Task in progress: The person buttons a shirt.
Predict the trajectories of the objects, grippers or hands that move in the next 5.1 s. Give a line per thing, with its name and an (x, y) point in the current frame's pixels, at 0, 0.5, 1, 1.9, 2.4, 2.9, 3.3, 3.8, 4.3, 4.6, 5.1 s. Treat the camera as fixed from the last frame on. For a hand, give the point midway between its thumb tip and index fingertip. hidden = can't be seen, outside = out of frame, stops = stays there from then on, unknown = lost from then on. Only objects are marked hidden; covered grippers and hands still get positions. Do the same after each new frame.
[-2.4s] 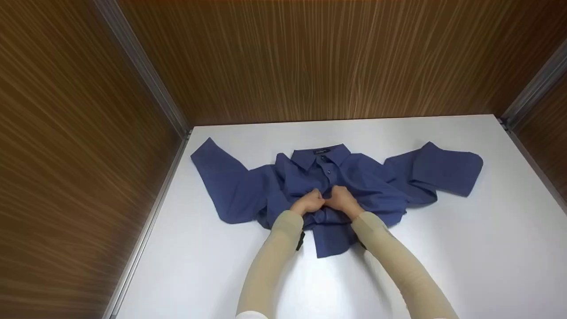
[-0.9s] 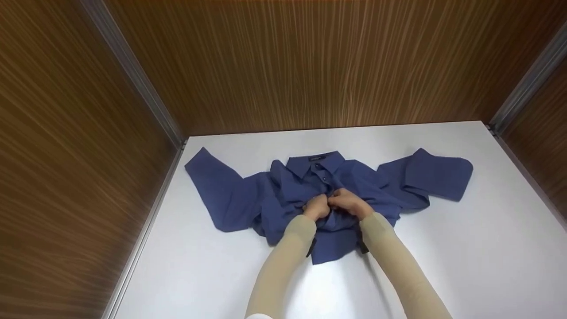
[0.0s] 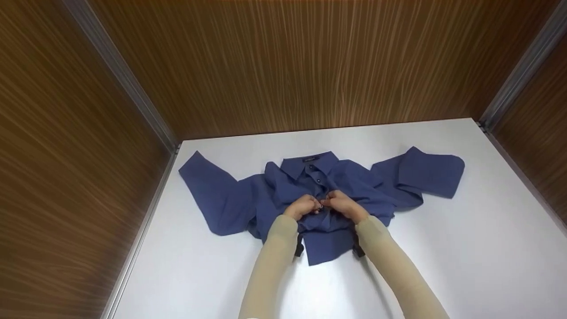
left hand: (321, 204) (320, 205) (324, 207) (323, 205) (327, 203) (320, 206) (322, 204) (323, 203) (324, 205) (319, 226) (306, 222)
right hand: (329, 201) (331, 203) (330, 204) (329, 205) (329, 205) (327, 207) (327, 206) (327, 204) (329, 206) (336, 218) (342, 219)

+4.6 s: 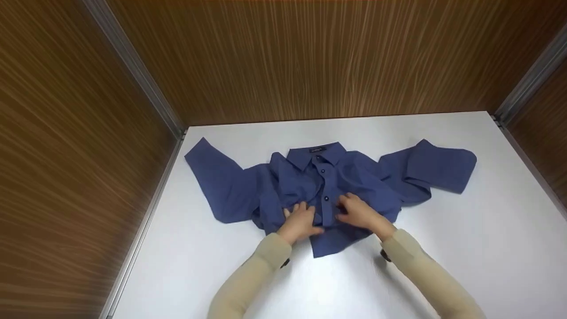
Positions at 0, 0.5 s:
left hand: (324, 217) (311, 212)

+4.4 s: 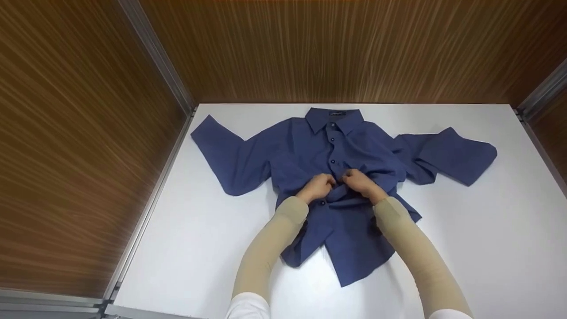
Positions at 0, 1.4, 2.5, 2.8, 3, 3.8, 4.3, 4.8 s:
right hand: (349, 177) (352, 179) (343, 171) (341, 171) (339, 171) (339, 172) (337, 173) (335, 176)

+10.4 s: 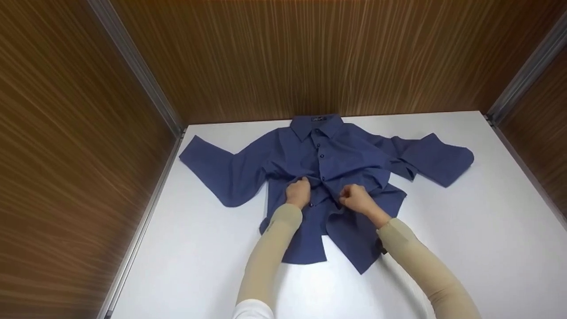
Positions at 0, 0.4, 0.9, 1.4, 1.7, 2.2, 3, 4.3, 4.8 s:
left hand: (310, 183) (319, 193) (325, 198) stops
right hand: (347, 197) (339, 191) (331, 192) stops

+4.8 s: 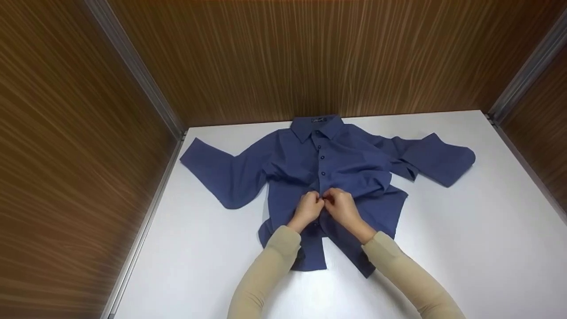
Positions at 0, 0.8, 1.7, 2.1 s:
left hand: (324, 199) (325, 194) (320, 208) (319, 220)
right hand: (329, 196) (332, 194) (338, 202) (340, 228)

